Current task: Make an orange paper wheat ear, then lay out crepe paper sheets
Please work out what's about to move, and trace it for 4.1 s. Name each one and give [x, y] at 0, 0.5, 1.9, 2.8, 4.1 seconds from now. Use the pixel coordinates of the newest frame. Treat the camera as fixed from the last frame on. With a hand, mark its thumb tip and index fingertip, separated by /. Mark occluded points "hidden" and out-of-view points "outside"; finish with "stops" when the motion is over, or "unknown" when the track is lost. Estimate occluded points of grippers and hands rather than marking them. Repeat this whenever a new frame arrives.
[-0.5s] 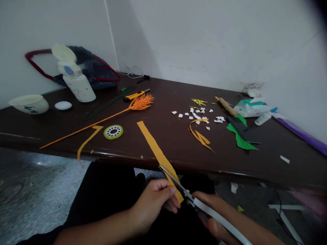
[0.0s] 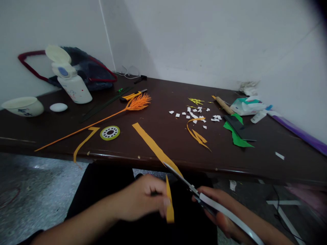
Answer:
white-handled scissors: [200, 197] [226, 196] [219, 145] stops
long orange paper strip: [157, 150] [157, 150] [160, 152] [156, 164] [165, 167]
small orange paper triangle: [169, 203] [158, 140] [178, 134] stops
orange paper wheat ear: [126, 110] [126, 110] [126, 110] [126, 110] [122, 99]
left hand: [174, 200]/[172, 216] [159, 141]/[155, 148] [160, 166]/[168, 158] [162, 170]/[169, 172] [111, 109]/[110, 110]
right hand: [225, 221]/[196, 210] [259, 241]/[219, 199] [214, 161]/[209, 149] [198, 172]/[193, 169] [162, 153]/[160, 160]

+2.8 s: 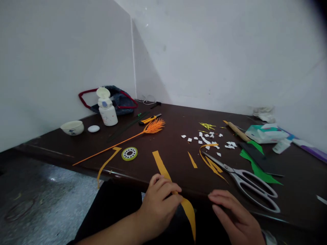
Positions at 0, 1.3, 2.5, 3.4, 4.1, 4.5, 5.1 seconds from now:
long orange paper strip: [174, 190] [183, 194] [183, 174] [197, 165] [192, 165] [199, 157] [181, 107]
orange paper wheat ear: [143, 133] [145, 123] [189, 145] [197, 155] [193, 150] [199, 145] [183, 104]
left hand: [178, 197]/[186, 201] [135, 132]/[135, 133] [183, 165]/[182, 173] [194, 174]/[190, 181] [194, 172]/[190, 177] [200, 163]/[197, 169] [183, 114]/[180, 120]
right hand: [216, 206]/[211, 202] [179, 178]/[176, 186] [185, 164]/[186, 168] [196, 157]/[197, 162] [195, 174]/[191, 174] [199, 160]/[197, 164] [183, 112]/[185, 113]

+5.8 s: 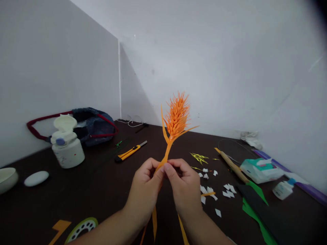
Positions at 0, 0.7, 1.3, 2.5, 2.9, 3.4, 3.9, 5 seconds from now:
long orange paper strip: [163, 163] [171, 151] [172, 152] [176, 152] [179, 153] [173, 150] [178, 156] [173, 158]
orange paper wheat ear: [170, 143] [177, 133] [178, 135] [181, 136] [184, 137] [179, 134] [185, 137] [181, 135]
left hand: [166, 166]/[163, 174] [173, 153]/[171, 160] [175, 155]/[174, 161] [179, 156]/[176, 163] [181, 158]/[177, 165] [177, 155]/[172, 163] [180, 165]/[178, 167] [179, 153]/[177, 159]
right hand: [167, 165]/[166, 167] [179, 146]/[178, 149] [177, 147]/[174, 150] [184, 144]/[188, 144] [189, 141]/[194, 140] [178, 148]/[177, 149] [182, 145]/[182, 147] [184, 145]/[184, 142]

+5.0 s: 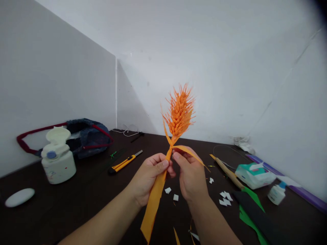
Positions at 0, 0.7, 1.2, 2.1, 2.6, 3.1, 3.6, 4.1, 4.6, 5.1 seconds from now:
long orange paper strip: [165, 167] [174, 172] [179, 180] [162, 156] [162, 154] [161, 155] [157, 155] [145, 144] [148, 144] [154, 143]
orange paper wheat ear: [172, 144] [183, 156] [189, 169] [163, 142] [162, 139] [163, 139] [156, 138] [138, 130] [142, 125] [154, 123]
left hand: [171, 161]/[169, 167] [179, 170]/[175, 175] [185, 180]/[180, 185] [163, 156]/[160, 158] [164, 156]/[164, 155] [158, 152]/[164, 153] [157, 151]/[157, 152] [141, 138]/[142, 141] [147, 142]/[148, 145] [155, 149]/[156, 153]
right hand: [175, 153]/[176, 150] [194, 149]/[194, 150] [215, 143]/[215, 148] [166, 159]/[164, 159] [162, 161]/[168, 158] [160, 166]/[166, 160] [164, 160]/[164, 155] [150, 170]/[148, 181] [154, 165]/[151, 172] [159, 162]/[155, 172]

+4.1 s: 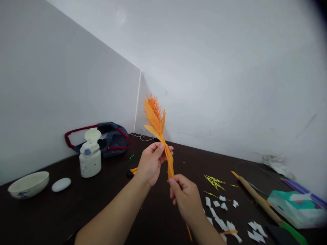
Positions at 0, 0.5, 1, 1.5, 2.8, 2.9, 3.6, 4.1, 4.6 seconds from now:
long orange paper strip: [167, 151] [170, 151] [175, 151] [177, 156] [177, 159] [178, 159] [177, 158] [174, 156] [174, 155]
orange paper wheat ear: [161, 137] [165, 132] [176, 131] [180, 133] [179, 139] [180, 140] [172, 135] [164, 132] [167, 132]
left hand: [166, 145]/[165, 148] [170, 149]/[171, 153] [177, 157]/[177, 161] [175, 161]/[181, 162] [182, 163]/[184, 159] [182, 164]/[183, 158] [178, 158]/[180, 158] [173, 153]/[175, 151] [173, 154]/[177, 152]
right hand: [171, 178]/[168, 189] [175, 174]/[172, 180] [180, 171]/[176, 181] [181, 173]/[178, 182] [174, 176]/[182, 163] [173, 178]/[183, 162] [182, 175]/[182, 176] [180, 176]/[180, 176] [186, 171]/[183, 167]

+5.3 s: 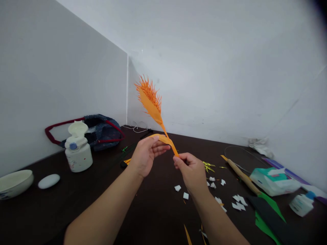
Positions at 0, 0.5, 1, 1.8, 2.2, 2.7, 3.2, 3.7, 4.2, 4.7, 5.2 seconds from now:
long orange paper strip: [169, 143] [159, 146] [166, 143] [162, 145] [155, 145] [154, 145] [153, 145] [163, 142] [168, 145] [167, 154] [167, 160]
orange paper wheat ear: [162, 125] [152, 131] [164, 126] [158, 129] [150, 135] [151, 134] [150, 136] [164, 130] [162, 129] [152, 135] [152, 139]
left hand: [160, 137]/[165, 139] [147, 132]/[145, 133] [168, 149]/[165, 149] [161, 141]/[160, 142] [153, 138]/[150, 137] [149, 138]/[146, 134] [143, 133]/[138, 130] [147, 142]/[145, 144] [162, 147]/[167, 142] [161, 151]/[167, 155] [160, 157]/[167, 160]
right hand: [175, 158]/[174, 160] [172, 161]/[172, 165] [173, 158]/[173, 160] [171, 160]/[170, 162] [169, 163]/[169, 166] [169, 164]/[168, 167] [170, 164]/[169, 168] [172, 160]/[172, 161] [176, 158]/[177, 160] [177, 164]/[178, 167] [177, 165]/[178, 167]

